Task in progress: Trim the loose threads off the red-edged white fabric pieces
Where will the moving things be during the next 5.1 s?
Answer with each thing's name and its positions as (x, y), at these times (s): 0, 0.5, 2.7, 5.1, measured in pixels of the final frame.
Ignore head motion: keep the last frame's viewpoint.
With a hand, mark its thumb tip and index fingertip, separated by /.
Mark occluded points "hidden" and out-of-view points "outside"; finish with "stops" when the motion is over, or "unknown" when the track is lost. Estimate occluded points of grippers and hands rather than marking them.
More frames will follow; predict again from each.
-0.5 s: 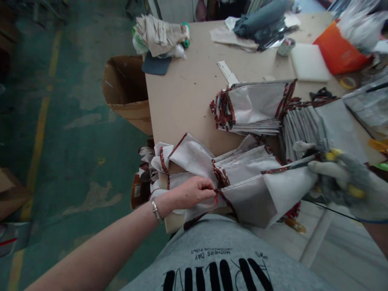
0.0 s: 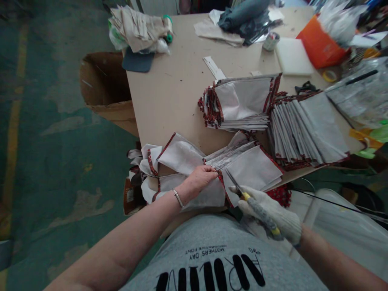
yellow and grey handled scissors: hidden (236, 198) (241, 204) hidden
red-edged white fabric piece: hidden hidden (201, 206) (254, 173)

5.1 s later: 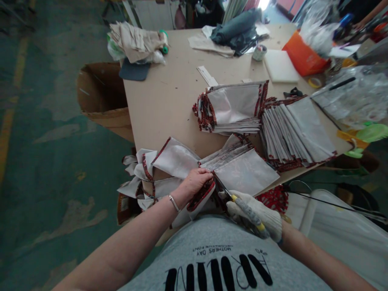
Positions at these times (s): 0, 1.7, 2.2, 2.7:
red-edged white fabric piece: (195, 202) (249, 186) (233, 178) (242, 173)
red-edged white fabric piece: hidden (175, 229) (185, 210) (184, 211)
left hand: (214, 177)/(212, 181) (207, 199)/(209, 204) (211, 182)/(210, 184) (210, 183)/(211, 183)

